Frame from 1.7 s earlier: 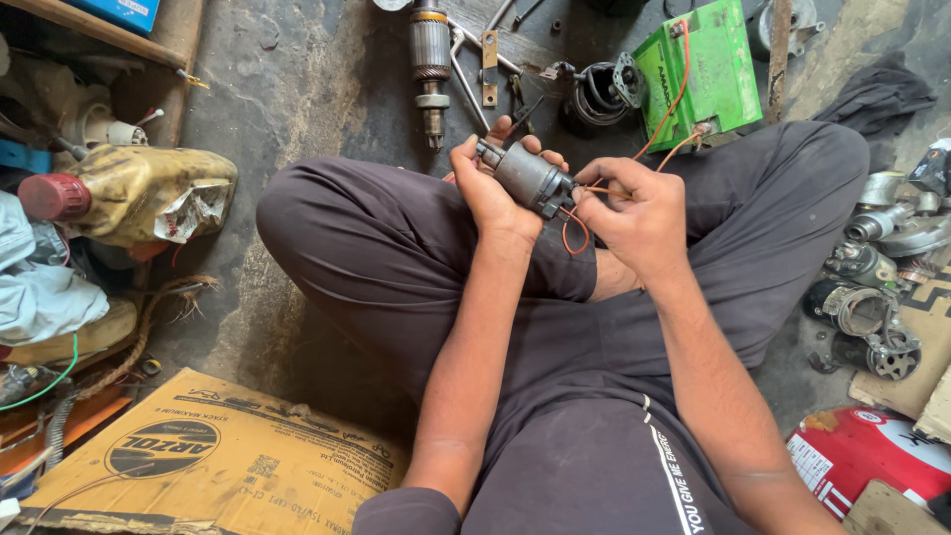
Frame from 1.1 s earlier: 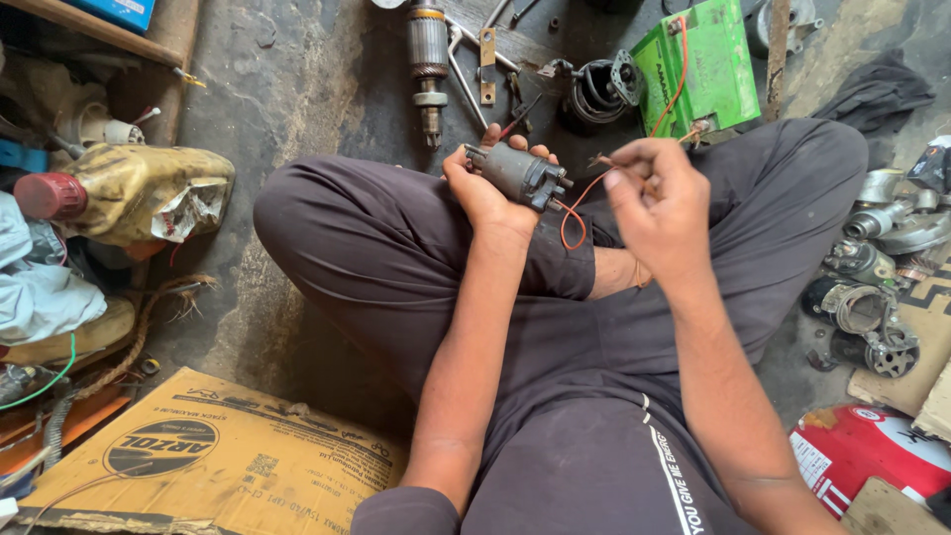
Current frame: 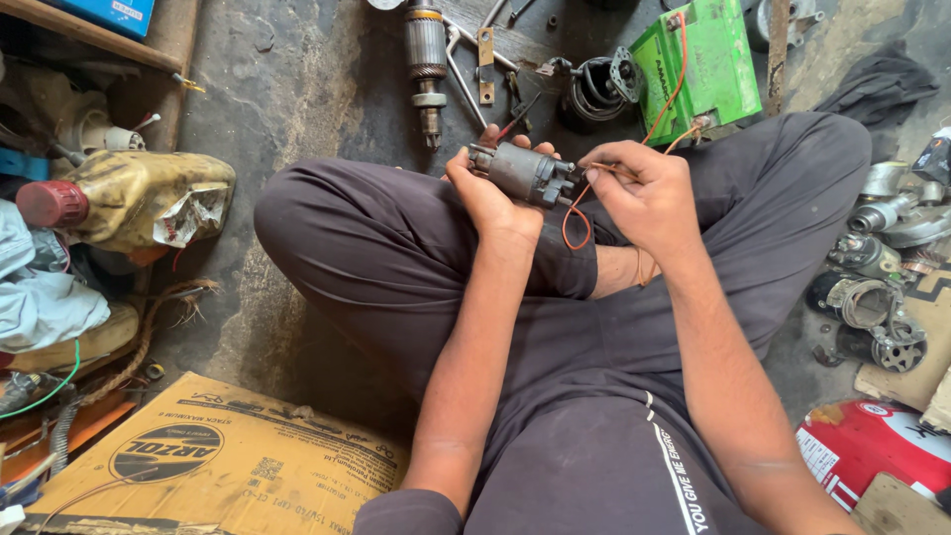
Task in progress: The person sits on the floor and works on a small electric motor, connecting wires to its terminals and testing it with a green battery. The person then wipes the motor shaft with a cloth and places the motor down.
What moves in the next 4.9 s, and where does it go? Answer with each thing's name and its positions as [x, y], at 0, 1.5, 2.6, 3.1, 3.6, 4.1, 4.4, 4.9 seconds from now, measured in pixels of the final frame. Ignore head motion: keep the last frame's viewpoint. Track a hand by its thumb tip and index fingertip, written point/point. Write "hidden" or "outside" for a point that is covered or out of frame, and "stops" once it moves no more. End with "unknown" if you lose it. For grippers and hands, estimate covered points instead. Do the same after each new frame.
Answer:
grey cylindrical starter solenoid (small motor): [526, 172] [526, 174] [517, 172] [502, 159] [518, 35] [464, 84] [477, 105] [519, 122]
orange battery lead wires: [597, 175] [600, 182] [600, 189] [598, 185] [625, 171] [576, 168] [590, 190] [609, 212]
small metal plunger: [480, 156] [481, 157] [468, 155] [456, 146] outside hidden hidden hidden
left hand: [466, 147]/[496, 127] [470, 146]/[494, 123] [461, 147]/[490, 117] [442, 135]/[481, 110] outside [410, 48]/[440, 3] [430, 72]/[459, 40] [476, 90]/[511, 75]
right hand: [591, 171]/[589, 158] [589, 174]/[594, 165] [598, 183]/[598, 169] [592, 187]/[599, 171] [652, 176]/[613, 210] [571, 137]/[572, 113] [551, 132]/[548, 134] [584, 155]/[583, 153]

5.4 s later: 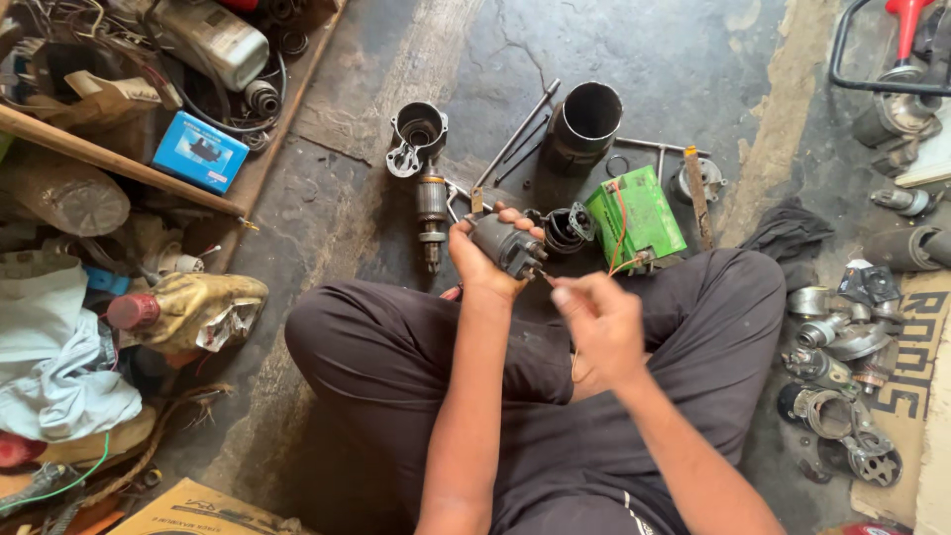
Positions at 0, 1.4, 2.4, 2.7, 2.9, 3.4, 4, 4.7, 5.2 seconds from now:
grey cylindrical starter solenoid (small motor): [507, 245] [504, 242] [513, 243] [527, 249] [542, 262] [553, 289] [552, 305] [554, 295] [489, 295]
orange battery lead wires: [597, 285] [591, 280] [590, 280] [602, 266] [612, 259] [598, 289] [592, 278] [602, 269] [591, 190]
left hand: [476, 215]/[505, 203] [473, 225]/[487, 210] [481, 226]/[496, 212] [478, 228]/[500, 214] [498, 239]/[521, 238] [518, 260]/[532, 266] [534, 275]/[546, 285] [544, 266]/[555, 277] [470, 269]/[520, 264]
right hand: [562, 285]/[567, 283] [561, 291]/[545, 299] [560, 275]/[552, 278] [595, 256]/[579, 265] [577, 258]/[593, 267] [555, 292]/[591, 295] [550, 276]/[581, 282] [554, 270]/[584, 280] [582, 125]/[648, 72]

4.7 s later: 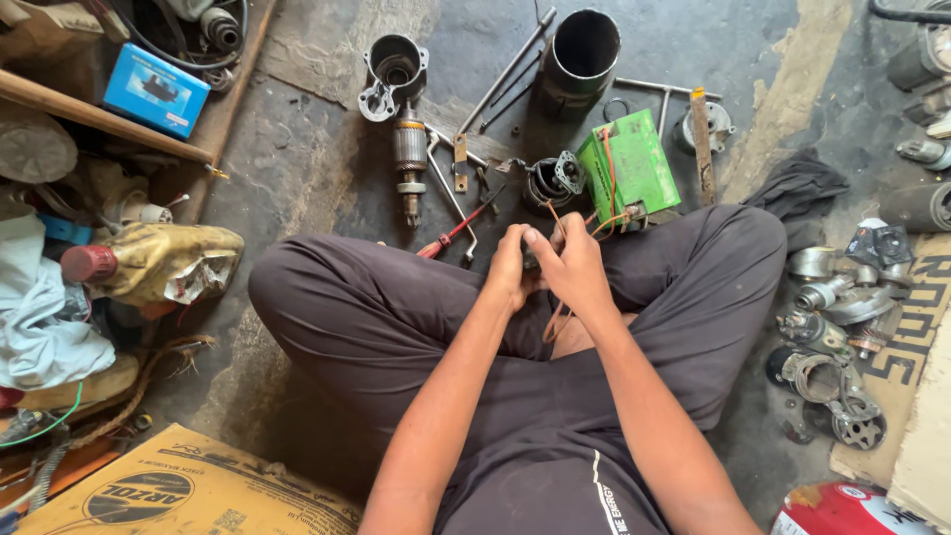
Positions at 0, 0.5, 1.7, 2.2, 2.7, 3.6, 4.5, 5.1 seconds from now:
grey cylindrical starter solenoid (small motor): [532, 256] [449, 257] [445, 228] [464, 235] [471, 235] [487, 235] [489, 235] [519, 232]
orange battery lead wires: [580, 230] [575, 142] [613, 200] [601, 228] [594, 229] [587, 222] [573, 229] [579, 221]
black cylindrical motor housing: [576, 62] [584, 57] [491, 192] stops
left hand: [525, 225]/[537, 237] [428, 228]/[484, 224] [448, 198]/[458, 233] [475, 208]/[472, 237] [484, 206]/[484, 235] [493, 203]/[484, 234] [503, 205]/[496, 251] [513, 218]/[524, 193]
right hand: [528, 231]/[560, 242] [567, 67]/[642, 2] [579, 189]/[601, 203] [556, 234]/[589, 245] [515, 270]/[538, 224] [489, 261]/[534, 221] [493, 256]/[526, 222] [498, 254]/[529, 218]

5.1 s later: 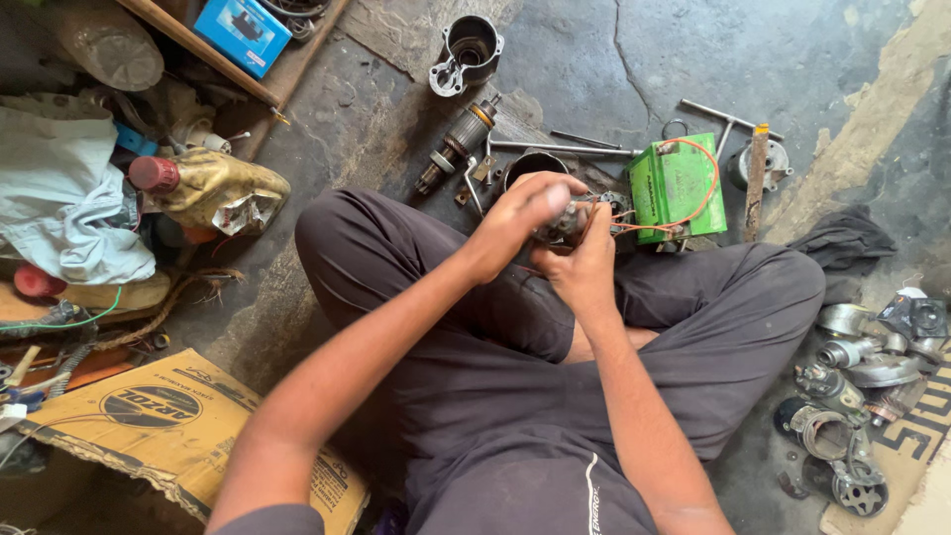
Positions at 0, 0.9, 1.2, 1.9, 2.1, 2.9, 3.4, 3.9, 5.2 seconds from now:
grey cylindrical starter solenoid (small motor): [562, 224] [536, 221] [541, 224] [547, 225] [549, 230] [513, 205] [547, 221] [544, 222] [551, 226]
orange battery lead wires: [621, 226] [613, 234] [607, 230] [621, 241] [627, 241] [635, 246] [636, 245] [649, 230] [638, 238]
left hand: [561, 207]/[575, 187] [560, 231]/[550, 198] [566, 236]/[557, 207] [570, 238]/[560, 201] [569, 246]/[562, 205] [548, 215]/[532, 184] [575, 232]/[567, 202] [569, 234]/[559, 201] [582, 238]/[565, 204]
right hand: [535, 242]/[573, 214] [611, 219]/[619, 217] [589, 233]/[576, 232] [603, 209]/[596, 212] [597, 187]/[592, 193] [578, 184]/[572, 195] [577, 187]/[572, 198] [596, 212]/[590, 204] [584, 243]/[593, 251]

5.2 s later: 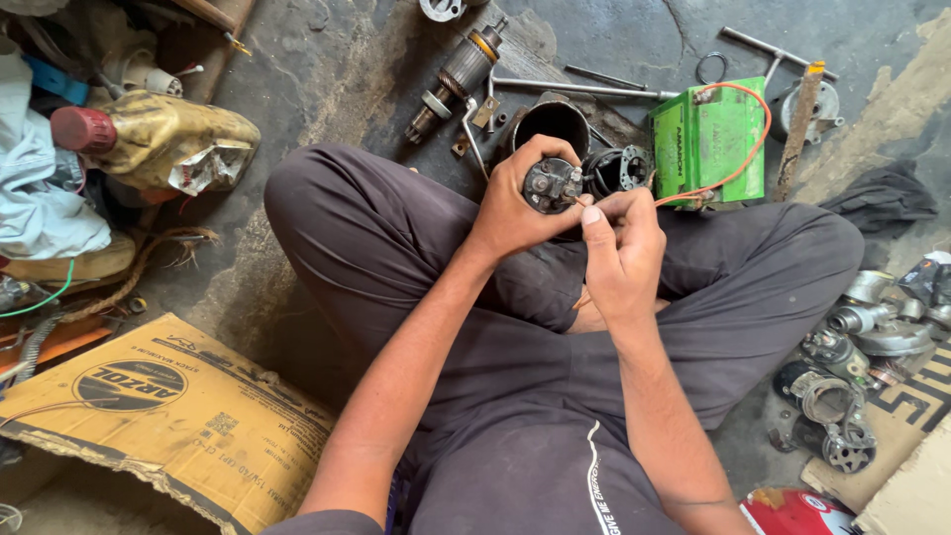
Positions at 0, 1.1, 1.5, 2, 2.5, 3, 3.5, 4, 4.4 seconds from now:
orange battery lead wires: [654, 204] [643, 207] [624, 206] [679, 208] [744, 200] [714, 204] [640, 189] [691, 211] [651, 202]
right hand: [590, 208]/[599, 215] [593, 211]/[595, 215] [661, 202]/[674, 175] [705, 191]/[759, 161] [595, 169]/[609, 182] [572, 209]/[580, 202] [591, 169]/[595, 161] [559, 207]/[560, 194] [665, 119]/[673, 128]

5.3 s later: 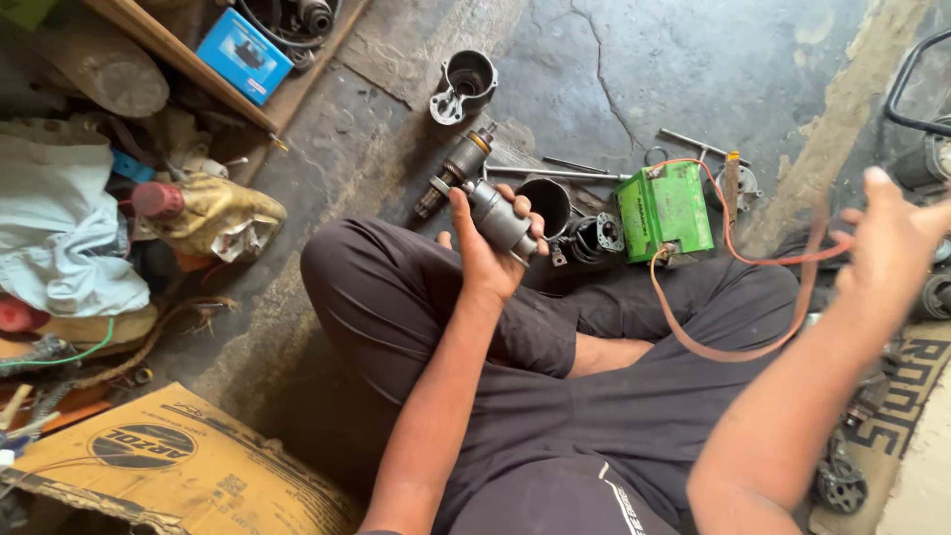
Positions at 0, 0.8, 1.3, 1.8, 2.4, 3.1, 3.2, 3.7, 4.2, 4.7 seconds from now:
grey cylindrical starter solenoid (small motor): [499, 220] [653, 316] [595, 230] [448, 139] [401, 136] [456, 150] [460, 151] [558, 131] [593, 129] [632, 117]
orange battery lead wires: [795, 265] [600, 299] stops
black cylindrical motor housing: [541, 210] [541, 210] [541, 210] [541, 210] [541, 210] [583, 114] [594, 77] [607, 59] stops
small metal plunger: hidden hidden [620, 298] [617, 152] [537, 111] [537, 111] [537, 111] [537, 111] [537, 111] hidden
left hand: [449, 192]/[505, 197] [692, 354]/[636, 303] [568, 163]/[612, 215] [397, 97]/[457, 115] [366, 99]/[403, 115] [430, 116]/[460, 129] [434, 115]/[462, 131] [544, 149]/[538, 138] [476, 158]/[446, 145] [488, 158]/[467, 145]
right hand: [886, 179]/[916, 169] [621, 297]/[568, 289] [626, 283]/[599, 295] [597, 162]/[605, 143] [559, 139]/[570, 123] [560, 120]/[621, 67] [572, 91]/[633, 26] [558, 149]/[557, 147] [591, 135]/[593, 113] [686, 209]/[702, 186]

